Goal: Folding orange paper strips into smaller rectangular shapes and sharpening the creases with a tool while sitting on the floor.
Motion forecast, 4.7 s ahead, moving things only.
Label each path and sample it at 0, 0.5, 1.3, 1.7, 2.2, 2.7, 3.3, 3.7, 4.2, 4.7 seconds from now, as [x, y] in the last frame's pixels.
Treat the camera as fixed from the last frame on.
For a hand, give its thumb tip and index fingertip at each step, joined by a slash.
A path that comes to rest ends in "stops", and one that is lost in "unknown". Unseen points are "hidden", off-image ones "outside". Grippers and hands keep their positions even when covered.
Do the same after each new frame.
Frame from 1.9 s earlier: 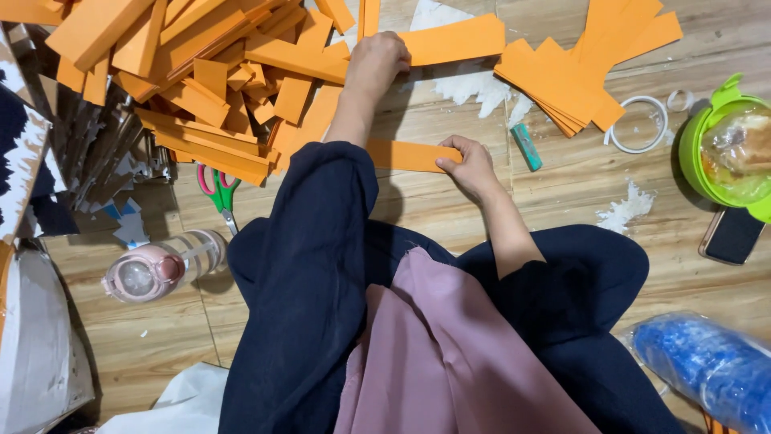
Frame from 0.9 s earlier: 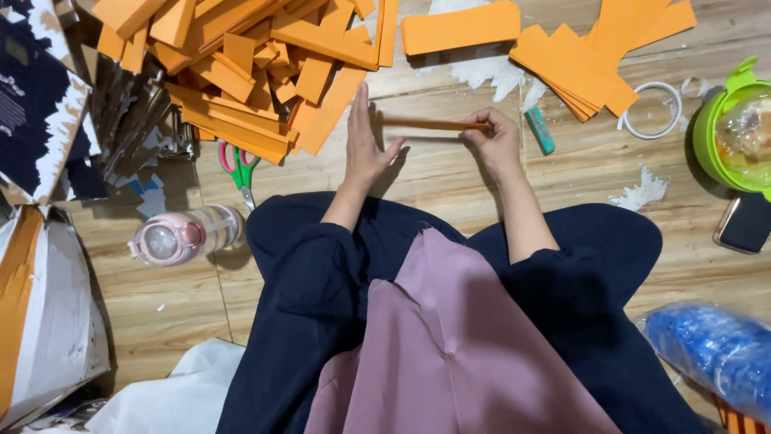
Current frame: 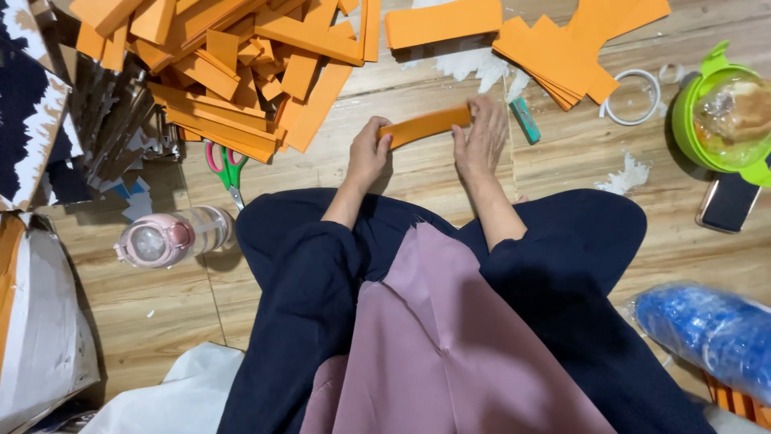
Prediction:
bunch of orange paper strips: [425, 125] [434, 153] [433, 148] [428, 151] stops
left hand: [391, 136]/[391, 128] [397, 152]/[396, 147] [399, 168]/[394, 171] [397, 169]/[394, 172] [391, 168]/[389, 169] [397, 171]/[375, 151] [447, 200]/[442, 154] [448, 195]/[441, 151] [450, 196]/[442, 152] [433, 197]/[408, 157]
right hand: [450, 127]/[469, 101] [422, 156]/[419, 153] [419, 160]/[428, 165] [417, 162]/[422, 163] [418, 161]/[422, 161] [425, 163]/[428, 161] [462, 156]/[464, 152] [463, 152]/[466, 150] [480, 141]/[483, 142] [454, 182]/[465, 150]

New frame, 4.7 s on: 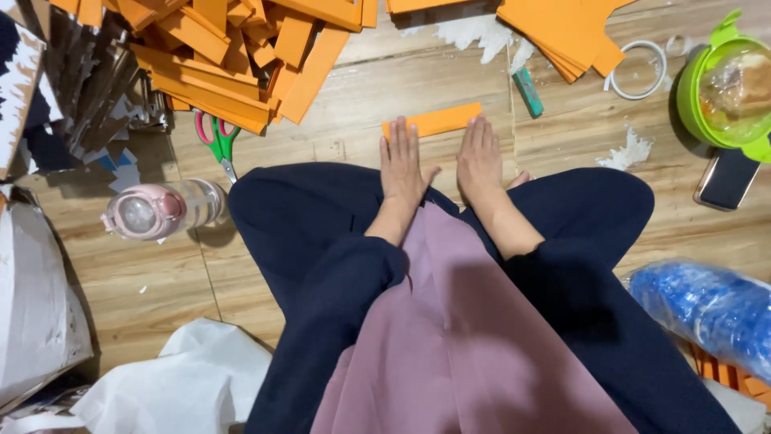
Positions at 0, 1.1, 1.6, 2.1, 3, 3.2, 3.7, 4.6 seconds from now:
bunch of orange paper strips: [432, 122] [419, 107] [420, 112] [418, 105] [422, 105] [421, 106] [419, 105] [426, 140]
teal lighter-shaped creasing tool: [528, 93] [528, 93] [430, 127] [419, 56] [444, 169] [437, 149] [419, 54] [491, 142]
left hand: [438, 169]/[413, 127] [429, 134]/[428, 91] [428, 147]/[418, 84] [424, 149]/[410, 76] [430, 150]/[415, 74] [426, 154]/[415, 73] [426, 155]/[408, 73] [430, 173]/[410, 145]
right hand: [461, 154]/[473, 120] [453, 126]/[463, 132] [434, 135]/[432, 120] [426, 64]/[423, 45] [458, 174]/[453, 165] [445, 154]/[445, 148] [423, 60]/[422, 48] [453, 171]/[468, 158]

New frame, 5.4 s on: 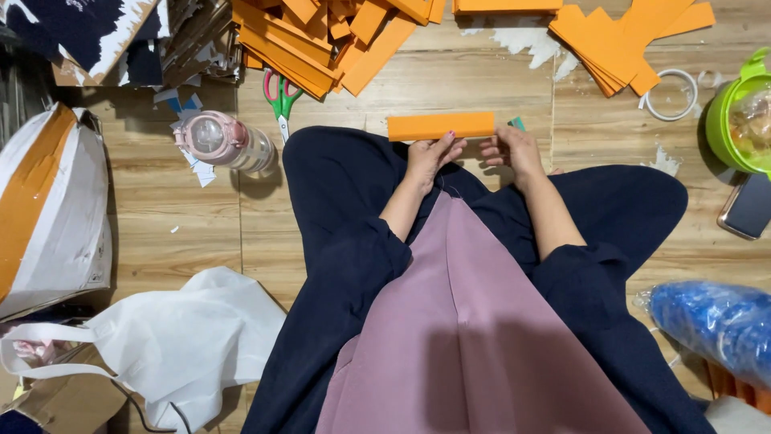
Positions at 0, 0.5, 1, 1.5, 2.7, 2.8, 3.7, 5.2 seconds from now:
bunch of orange paper strips: hidden hidden hidden hidden outside outside outside [460, 96]
left hand: [451, 133]/[449, 132] [435, 127]/[442, 131] [427, 121]/[435, 130] outside outside outside/[459, 0] [462, 5]/outside [427, 96]/[427, 84]
right hand: [503, 130]/[492, 130] [496, 131]/[497, 132] [496, 123]/[497, 124] [493, 123]/[489, 121] [453, 124]/[451, 124] [454, 124]/[450, 124] [452, 123]/[450, 126] [486, 99]/[491, 88]

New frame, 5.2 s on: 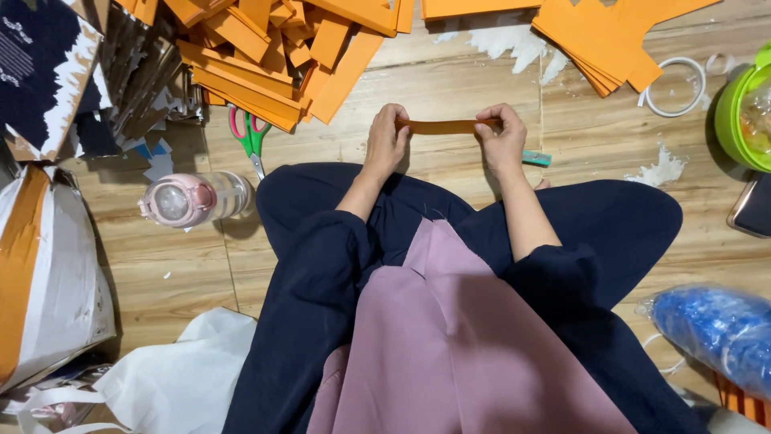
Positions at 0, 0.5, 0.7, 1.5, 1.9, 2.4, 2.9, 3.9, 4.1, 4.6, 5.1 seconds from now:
left hand: [409, 129]/[407, 118] [415, 134]/[414, 126] [414, 132]/[412, 126] [412, 126]/[417, 121] [418, 131]/[419, 134] [413, 142]/[407, 146] [409, 142]/[407, 144] [417, 151]/[396, 99] [463, 184]/[458, 124] [464, 177]/[463, 128] [463, 176]/[462, 127]
right hand: [477, 127]/[481, 117] [473, 130]/[477, 117] [475, 130]/[477, 121] [444, 135]/[445, 132] [443, 130]/[446, 128] [439, 140]/[450, 141] [442, 138]/[448, 138] [441, 133]/[452, 131] [463, 126]/[459, 130] [485, 127]/[489, 124] [494, 127]/[496, 124]

